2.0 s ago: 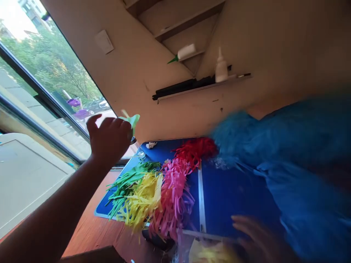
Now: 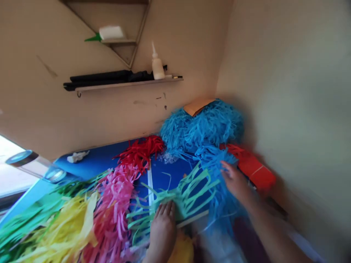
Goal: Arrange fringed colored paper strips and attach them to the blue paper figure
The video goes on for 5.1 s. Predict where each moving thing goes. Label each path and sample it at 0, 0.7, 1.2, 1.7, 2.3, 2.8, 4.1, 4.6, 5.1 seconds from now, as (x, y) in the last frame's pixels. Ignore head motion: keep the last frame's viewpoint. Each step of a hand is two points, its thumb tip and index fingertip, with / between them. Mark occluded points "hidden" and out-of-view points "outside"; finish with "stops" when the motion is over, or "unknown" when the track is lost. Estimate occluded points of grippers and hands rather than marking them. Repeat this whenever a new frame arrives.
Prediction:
light green fringed paper strip: (170, 202) (169, 198) (176, 201) (175, 202) (175, 202) (178, 196) (175, 197) (174, 196) (170, 197)
left hand: (165, 218)/(174, 203) (150, 194)/(136, 186) (170, 212)/(172, 212) (163, 204)/(162, 214) (163, 203)/(161, 212) (169, 209)/(174, 209) (165, 197)/(162, 207) (165, 203)/(170, 202) (165, 199)/(168, 203)
right hand: (223, 171)/(219, 167) (185, 212)/(179, 206) (189, 201)/(187, 204) (182, 193)/(186, 194) (182, 192)/(186, 194) (190, 192)/(185, 189) (182, 191)/(185, 193) (180, 196)/(182, 195) (175, 196)/(176, 195)

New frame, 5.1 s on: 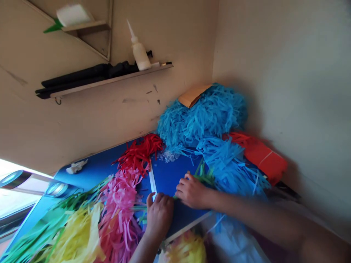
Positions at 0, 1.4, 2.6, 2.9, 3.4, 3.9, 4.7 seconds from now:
light green fringed paper strip: (175, 197) (181, 195) (179, 198) (181, 197) (183, 195) (179, 196) (173, 248)
left hand: (170, 201)/(174, 204) (169, 200)/(173, 201) (171, 203)/(175, 204) (169, 202)/(171, 205) (172, 201)/(177, 198) (176, 197)/(177, 203) (163, 233)/(164, 228)
right hand: (181, 196)/(182, 194) (189, 188)/(189, 189) (184, 191)/(187, 194) (190, 192)/(192, 191) (189, 188)/(191, 187) (181, 192)/(185, 195) (160, 230)/(168, 222)

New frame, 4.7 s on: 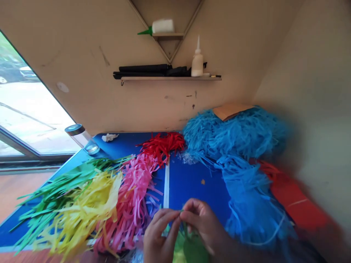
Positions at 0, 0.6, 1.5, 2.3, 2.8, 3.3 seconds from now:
light green fringed paper strip: (186, 237) (149, 236) (185, 230) (213, 241) (208, 249) hidden
left hand: (178, 220)/(180, 216) (142, 215)/(146, 215) (191, 224)/(191, 231) (213, 237)/(217, 238) (218, 247)/(217, 244) (215, 244)/(220, 250)
right hand: (181, 214)/(184, 213) (166, 178)/(164, 177) (197, 221)/(197, 219) (219, 236)/(217, 237) (218, 242)/(217, 245) (222, 244)/(221, 248)

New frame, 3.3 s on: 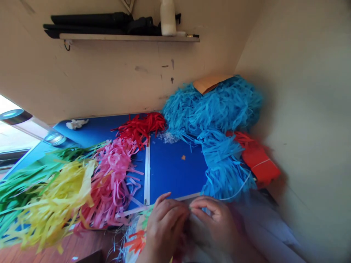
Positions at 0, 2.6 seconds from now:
white string: (243, 186) (278, 227)
left hand: (185, 209)/(189, 213) (190, 225)/(191, 218)
right hand: (192, 208)/(191, 211) (292, 194)/(289, 199)

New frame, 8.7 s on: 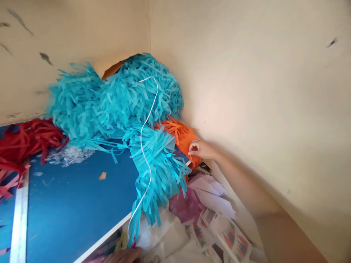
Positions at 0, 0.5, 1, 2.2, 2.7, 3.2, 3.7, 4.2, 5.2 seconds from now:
orange fringed paper strip: (185, 139) (191, 141) (169, 134) outside outside (49, 233) (78, 232) (74, 231) (69, 230)
white string: (144, 152) (144, 152) (140, 153) (131, 148) stops
right hand: (188, 153)/(190, 153) (205, 130)/(202, 127) (151, 97)/(155, 103) outside outside (110, 188)/(108, 184) (90, 235)/(83, 238) (93, 208)/(100, 208) (93, 223)/(76, 226)

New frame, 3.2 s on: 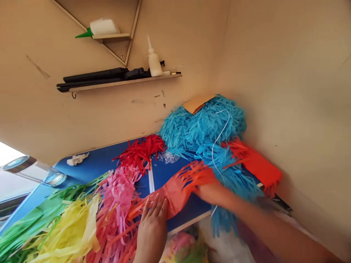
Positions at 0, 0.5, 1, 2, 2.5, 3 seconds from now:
orange fringed paper strip: (173, 194) (181, 203) (176, 202) (177, 199) stops
left hand: (158, 215)/(168, 200) (172, 219)/(178, 210) (165, 202)/(164, 208) (171, 212)/(175, 206) (166, 201)/(168, 204) (167, 196)/(164, 206)
right hand: (200, 180)/(197, 177) (188, 208)/(184, 208) (185, 192)/(188, 194) (188, 201)/(179, 198) (185, 194)/(186, 196) (185, 189)/(189, 191)

